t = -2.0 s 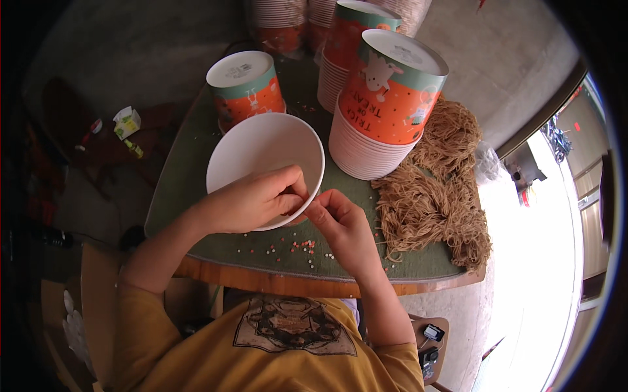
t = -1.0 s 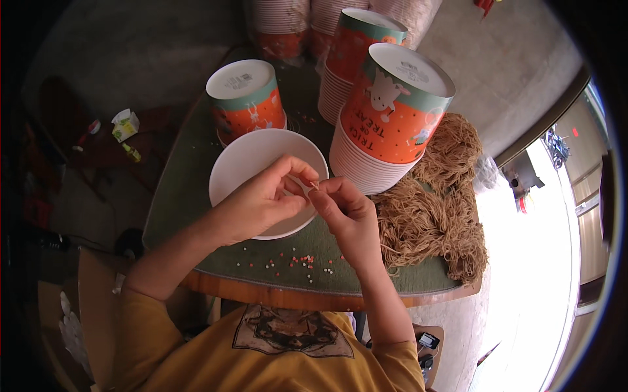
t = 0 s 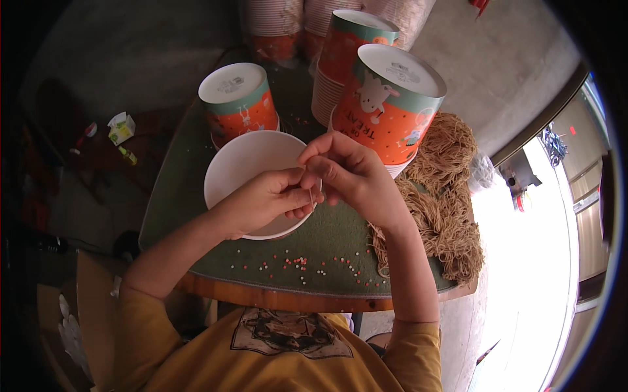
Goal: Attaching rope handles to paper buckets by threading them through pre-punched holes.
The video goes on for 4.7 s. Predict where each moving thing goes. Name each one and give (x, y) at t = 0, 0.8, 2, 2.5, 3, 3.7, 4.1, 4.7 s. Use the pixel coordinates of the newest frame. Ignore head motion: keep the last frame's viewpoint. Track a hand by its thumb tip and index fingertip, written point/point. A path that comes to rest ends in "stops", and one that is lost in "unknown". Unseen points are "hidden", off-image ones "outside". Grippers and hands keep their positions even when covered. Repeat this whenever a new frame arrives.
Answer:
piece of brown twine: (314, 196) (319, 194) (310, 196) (309, 203) (306, 206) (316, 201) (314, 203) (315, 207)
left hand: (313, 192)/(320, 194) (316, 191)/(318, 197) (300, 210)/(317, 184) (300, 206)/(299, 196) (301, 204)/(298, 198) (308, 201)/(307, 179) (307, 202)/(306, 177) (307, 204)/(309, 183)
right hand: (314, 163)/(304, 163) (312, 210)/(320, 209) (309, 204)/(321, 199) (314, 205)/(322, 204) (309, 214)/(320, 210) (318, 206)/(323, 201) stops

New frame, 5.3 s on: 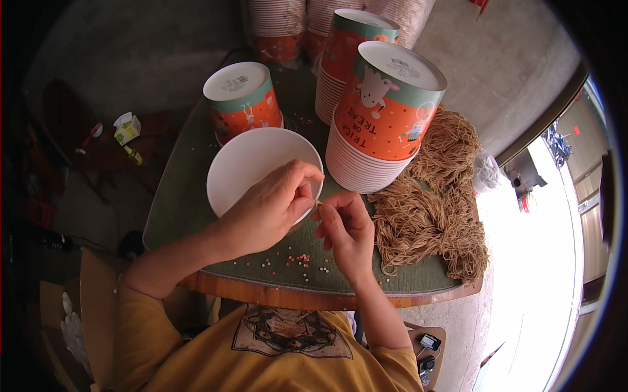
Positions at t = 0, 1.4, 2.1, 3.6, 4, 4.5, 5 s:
orange paper bucket with white interior: (265, 180) (255, 171) (269, 168) (260, 177) (261, 181) (273, 174) (271, 174)
piece of brown twine: (318, 204) (259, 266) (265, 289) (309, 183) (315, 177) stops
left hand: (308, 204)/(314, 183) (259, 223)/(270, 227) (297, 260)/(308, 232) (287, 260)/(281, 258) (256, 224)/(258, 213) (276, 212)/(280, 204) (283, 218)/(290, 202)
right hand: (323, 208)/(325, 209) (260, 279)/(261, 280) (268, 315)/(265, 305) (298, 265)/(295, 250) (296, 249)/(299, 242) (287, 249)/(286, 243) (307, 224)/(308, 225)

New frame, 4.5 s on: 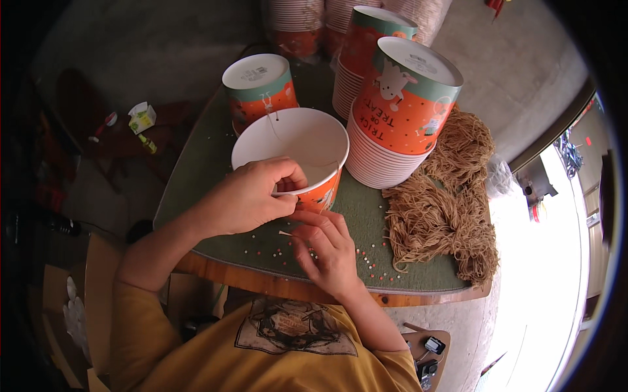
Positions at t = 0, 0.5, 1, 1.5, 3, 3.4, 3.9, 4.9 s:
orange paper bucket with white interior: (290, 162) (289, 162) (292, 164) (300, 165) (302, 170) (302, 169) (303, 169) (308, 171)
piece of brown twine: (335, 163) (334, 163) (332, 164) (334, 173) (314, 162) (319, 156) (317, 156) (303, 157)
left hand: (292, 199)/(296, 192) (299, 206)/(307, 190) (313, 209)/(322, 192) (318, 183)/(316, 180) (344, 198)/(341, 203) (344, 196)/(343, 202) (344, 196)/(343, 202) (342, 194)/(347, 196)
right hand: (300, 238)/(301, 231) (323, 213)/(324, 214) (324, 210)/(326, 213) (340, 205)/(344, 202) (358, 177)/(355, 168) (346, 213)/(353, 207) (342, 215)/(353, 208) (335, 216)/(345, 212)

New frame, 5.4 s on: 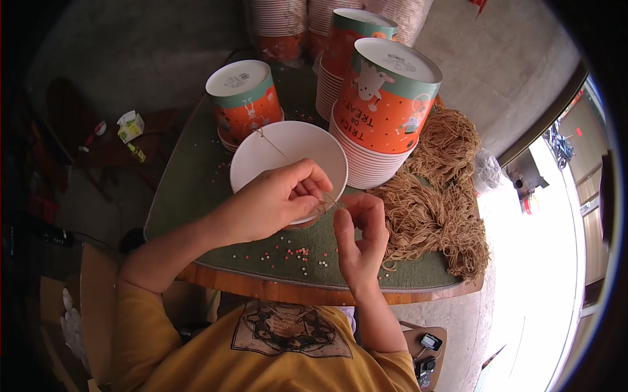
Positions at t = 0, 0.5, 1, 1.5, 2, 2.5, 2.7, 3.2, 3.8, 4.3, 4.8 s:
piece of brown twine: (286, 157) (285, 158) (287, 162) (286, 164) (286, 160) (287, 161) (291, 167) (290, 166) (284, 163) (298, 185) (296, 178)
left hand: (316, 203)/(325, 193) (312, 209)/(322, 196) (308, 206)/(314, 201) (309, 210)/(313, 199) (315, 210)/(317, 191) (315, 212)/(317, 191) (313, 214)/(321, 194) (313, 214)/(326, 195) (303, 204)/(313, 193) (290, 218)/(296, 208) (298, 233)/(305, 227)
right hand: (334, 211)/(339, 204) (322, 213)/(331, 211) (318, 216)/(328, 213) (319, 216)/(328, 213) (325, 217)/(333, 214) (328, 217)/(328, 213) (331, 215)/(329, 210) (330, 215)/(330, 214) (315, 225)/(321, 226) (312, 238)/(319, 234) (301, 253)/(301, 247)

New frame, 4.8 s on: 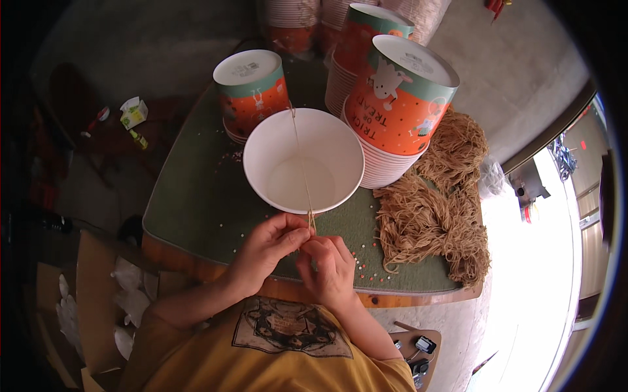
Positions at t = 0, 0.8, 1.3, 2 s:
left hand: (302, 231)/(309, 226) (293, 212)/(305, 224) (295, 216)/(304, 223) (297, 209)/(307, 214)
right hand: (304, 252)/(305, 246) (293, 254)/(294, 247) stops

